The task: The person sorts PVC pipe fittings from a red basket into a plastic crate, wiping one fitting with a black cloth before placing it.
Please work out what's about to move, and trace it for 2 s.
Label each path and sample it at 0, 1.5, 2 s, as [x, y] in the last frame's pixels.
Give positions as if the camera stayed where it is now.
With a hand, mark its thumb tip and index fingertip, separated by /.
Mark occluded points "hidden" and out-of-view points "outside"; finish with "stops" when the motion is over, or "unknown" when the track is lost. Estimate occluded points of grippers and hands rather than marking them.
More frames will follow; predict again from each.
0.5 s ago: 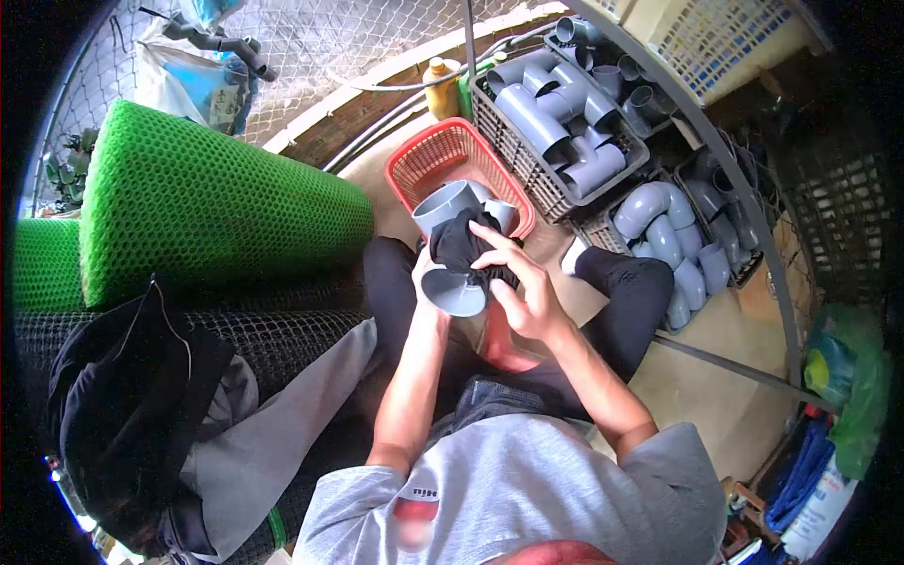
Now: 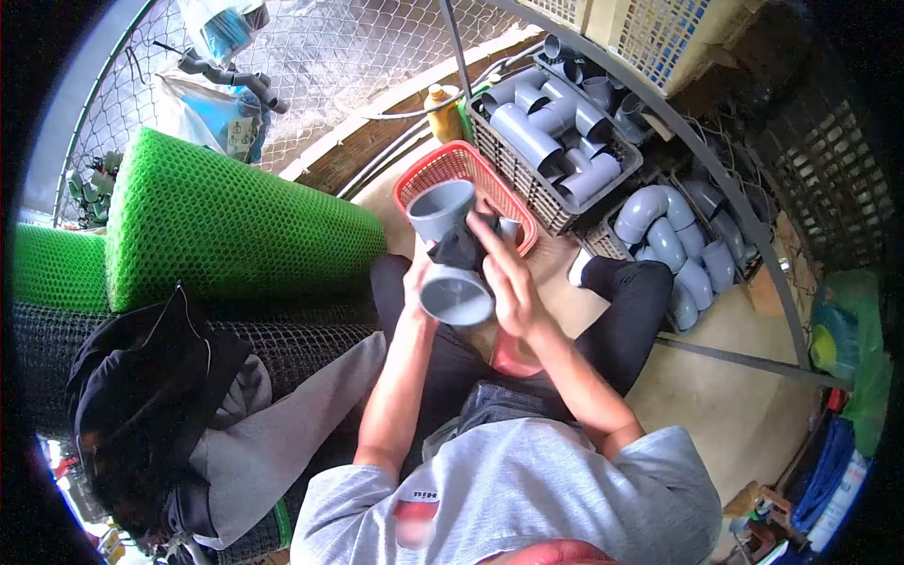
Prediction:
gray PVC pipe fitting: [451, 253] [525, 239] [507, 277]
black cloth: [460, 249] [547, 282] [541, 257]
left hand: [426, 242]/[445, 213] [513, 256]/[514, 219] [512, 293]/[505, 235]
right hand: [493, 261]/[476, 222] [557, 271]/[572, 222] [554, 212]/[529, 220]

